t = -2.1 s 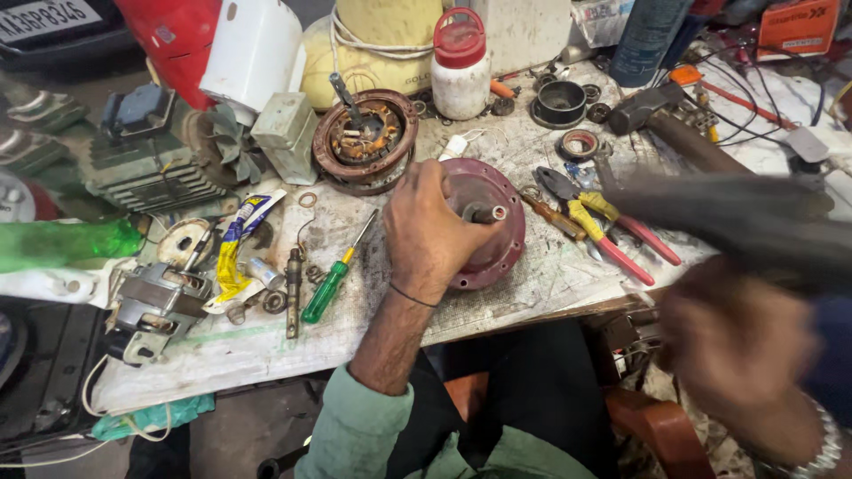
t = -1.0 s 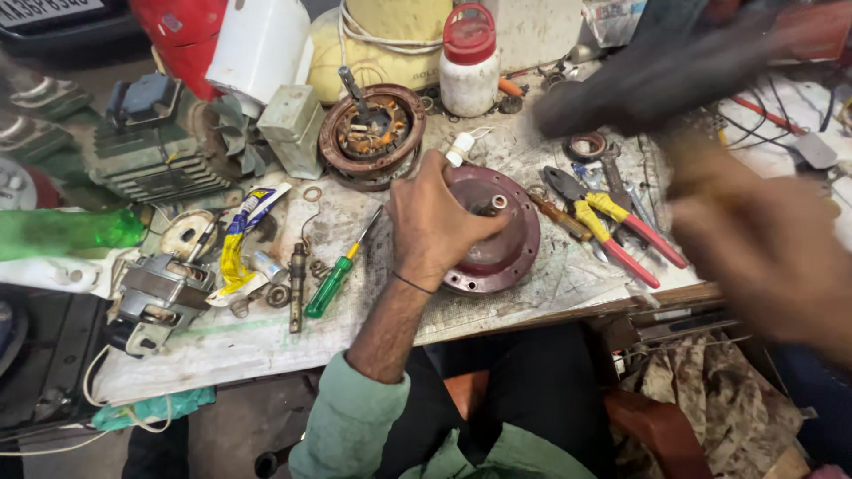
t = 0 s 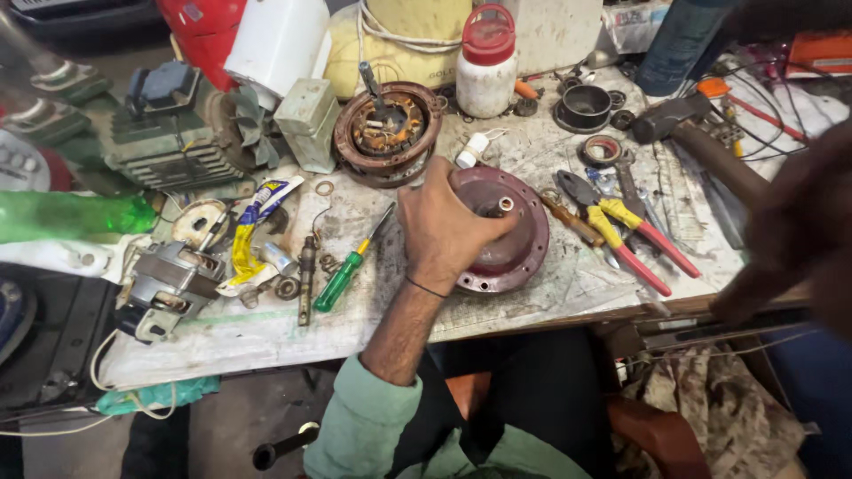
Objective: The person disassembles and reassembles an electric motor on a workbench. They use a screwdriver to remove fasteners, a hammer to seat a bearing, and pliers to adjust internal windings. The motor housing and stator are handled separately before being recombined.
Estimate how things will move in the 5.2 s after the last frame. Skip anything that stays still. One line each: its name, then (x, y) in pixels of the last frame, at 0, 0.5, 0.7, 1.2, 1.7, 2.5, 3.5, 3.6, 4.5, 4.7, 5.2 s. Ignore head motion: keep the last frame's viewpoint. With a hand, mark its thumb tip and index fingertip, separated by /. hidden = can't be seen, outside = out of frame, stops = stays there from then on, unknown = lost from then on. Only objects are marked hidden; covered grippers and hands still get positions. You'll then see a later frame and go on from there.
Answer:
wooden-handled ball-peen hammer: (617, 192) (598, 204) (593, 202) (583, 198) (696, 104) (647, 171) stops
maroon motor cover: (497, 232) (496, 234) (494, 231) (505, 240) (492, 239) (475, 242) (513, 113) (536, 79) (547, 146) (544, 150) (542, 151)
left hand: (516, 214)/(458, 180) (520, 216)/(460, 183) (513, 214)/(455, 183) (528, 215)/(469, 189) (509, 223)/(449, 194) (480, 214)/(425, 191) (469, 123)/(403, 38) (488, 101)/(414, 5) (486, 301)/(423, 201) (488, 306)/(423, 206) (487, 300)/(416, 218)
right hand: (639, 232)/(662, 245) (650, 263)/(678, 273) (679, 221)/(679, 234) (650, 261)/(675, 277) (703, 151)/(709, 149) (523, 210)/(518, 209) (568, 117)/(560, 73) (583, 114)/(587, 66) (582, 174)/(573, 163) (583, 185)/(577, 158) (473, 253)/(463, 214)

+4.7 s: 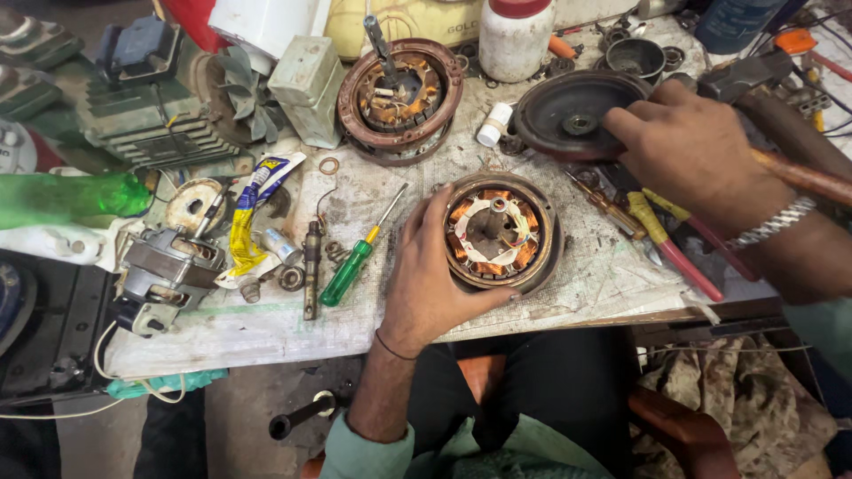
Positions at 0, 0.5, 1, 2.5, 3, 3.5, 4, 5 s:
metal rotor ring: (498, 233) (493, 237) (498, 238) (498, 232) (546, 218) (544, 183) (595, 116) (592, 118)
left hand: (512, 295)/(442, 184) (511, 290)/(434, 199) (511, 296)/(450, 196) (510, 291)/(444, 199) (529, 314)/(434, 191) (510, 305)/(439, 202) (511, 307)/(447, 212) (508, 312)/(446, 217)
right hand: (625, 157)/(621, 125) (498, 240)/(488, 194) (535, 306)/(505, 173) (528, 296)/(514, 164) (549, 297)/(583, 143) (548, 264)/(585, 106) (578, 174)/(638, 57) (557, 231)/(563, 149)

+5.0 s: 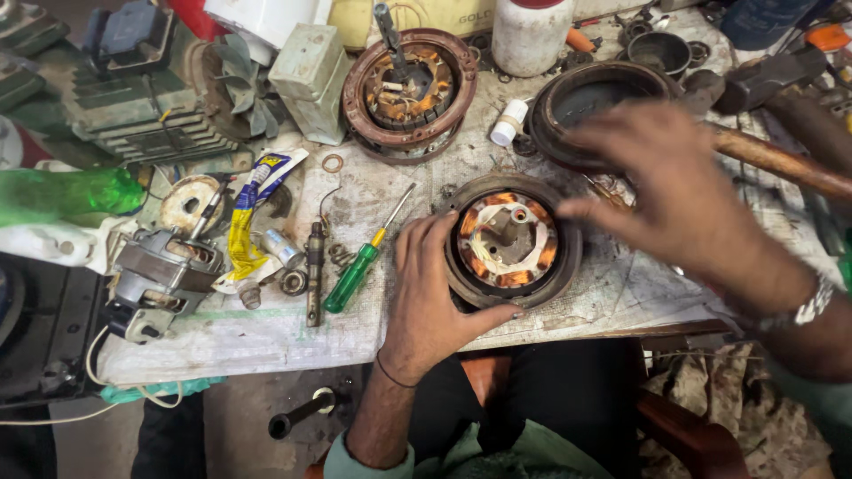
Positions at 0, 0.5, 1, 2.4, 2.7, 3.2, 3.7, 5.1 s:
right hand: (567, 228)/(575, 141) (535, 278)/(533, 202) (546, 258)/(550, 215) (611, 243)/(639, 191) (652, 226)/(646, 202) (611, 245)/(580, 207) (605, 252)/(576, 211) (612, 261)/(573, 228)

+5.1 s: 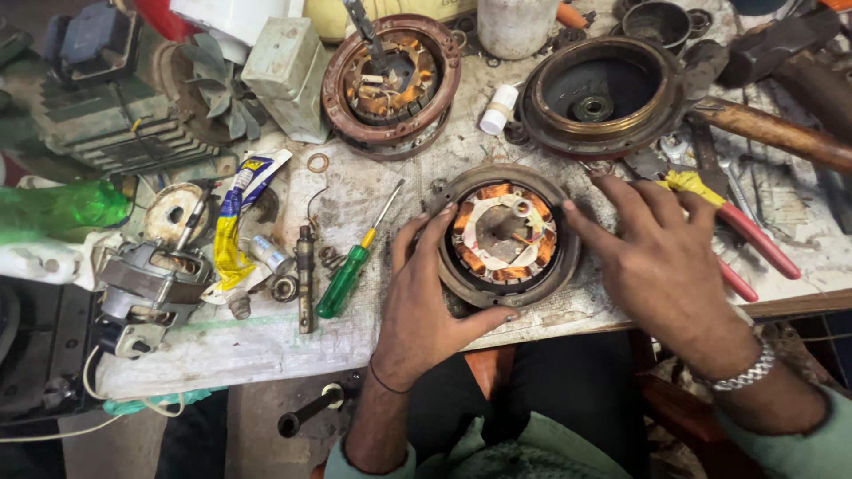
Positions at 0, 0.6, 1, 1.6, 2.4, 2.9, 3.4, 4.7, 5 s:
amber-handled screwdriver: (619, 191) (619, 191) (619, 191) (619, 191) (619, 191) (619, 191) (619, 191) (612, 191) (669, 210)
left hand: (511, 319)/(446, 210) (504, 312)/(440, 210) (503, 311)/(442, 210) (505, 309)/(441, 207) (495, 297)/(435, 199) (496, 296)/(430, 195) (498, 301)/(437, 199) (526, 280)/(451, 195) (527, 288)/(453, 199)
right hand: (612, 245)/(569, 212) (633, 240)/(589, 210) (623, 255)/(574, 224) (632, 266)/(577, 231) (817, 399)/(819, 364) (750, 390)/(752, 368) (739, 381)/(744, 367) (628, 213)/(628, 179) (667, 227)/(669, 185)

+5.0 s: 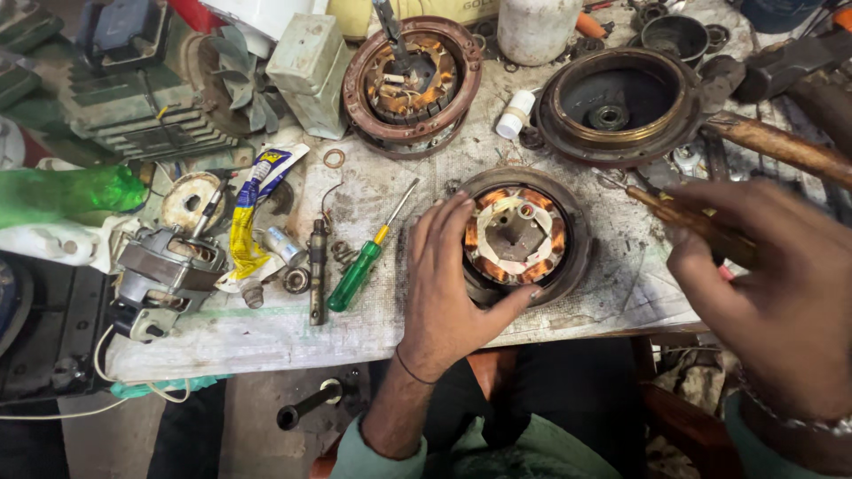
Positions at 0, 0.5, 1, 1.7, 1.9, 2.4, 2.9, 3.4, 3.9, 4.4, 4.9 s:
amber-handled screwdriver: (686, 220) (624, 257) (560, 227) (569, 223) (559, 224) (582, 244) (644, 210) (634, 228) (654, 261) (671, 224) (638, 233)
left hand: (536, 291)/(467, 200) (530, 290)/(474, 199) (539, 287)/(476, 206) (535, 287)/(478, 211) (536, 288)/(477, 211) (535, 289)/(480, 208) (534, 287)/(478, 208) (528, 292)/(481, 206) (513, 294)/(477, 201) (515, 298)/(471, 204) (522, 301)/(469, 207)
right hand: (678, 237)/(682, 196) (617, 271)/(624, 236) (594, 279)/(586, 240) (594, 259)/(597, 222) (590, 275)/(581, 226) (566, 258)/(571, 243) (598, 224)/(598, 185) (573, 231)/(586, 221) (591, 259)/(600, 253) (625, 239)/(654, 209) (627, 250)/(645, 221)

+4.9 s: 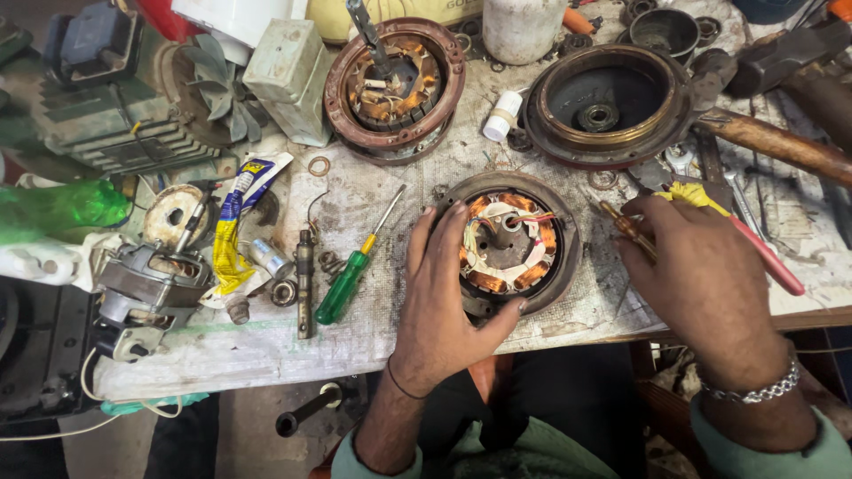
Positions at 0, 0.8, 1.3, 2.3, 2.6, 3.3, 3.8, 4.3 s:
amber-handled screwdriver: (631, 232) (681, 239) (681, 246) (612, 280) (607, 280) (639, 243) (629, 244) (629, 244)
right hand: (621, 248)/(638, 219) (654, 239)/(684, 216) (657, 249)/(703, 232) (600, 286)/(608, 261) (591, 289)/(603, 261) (626, 250)/(639, 226) (518, 272)/(529, 254) (524, 258)/(537, 248)

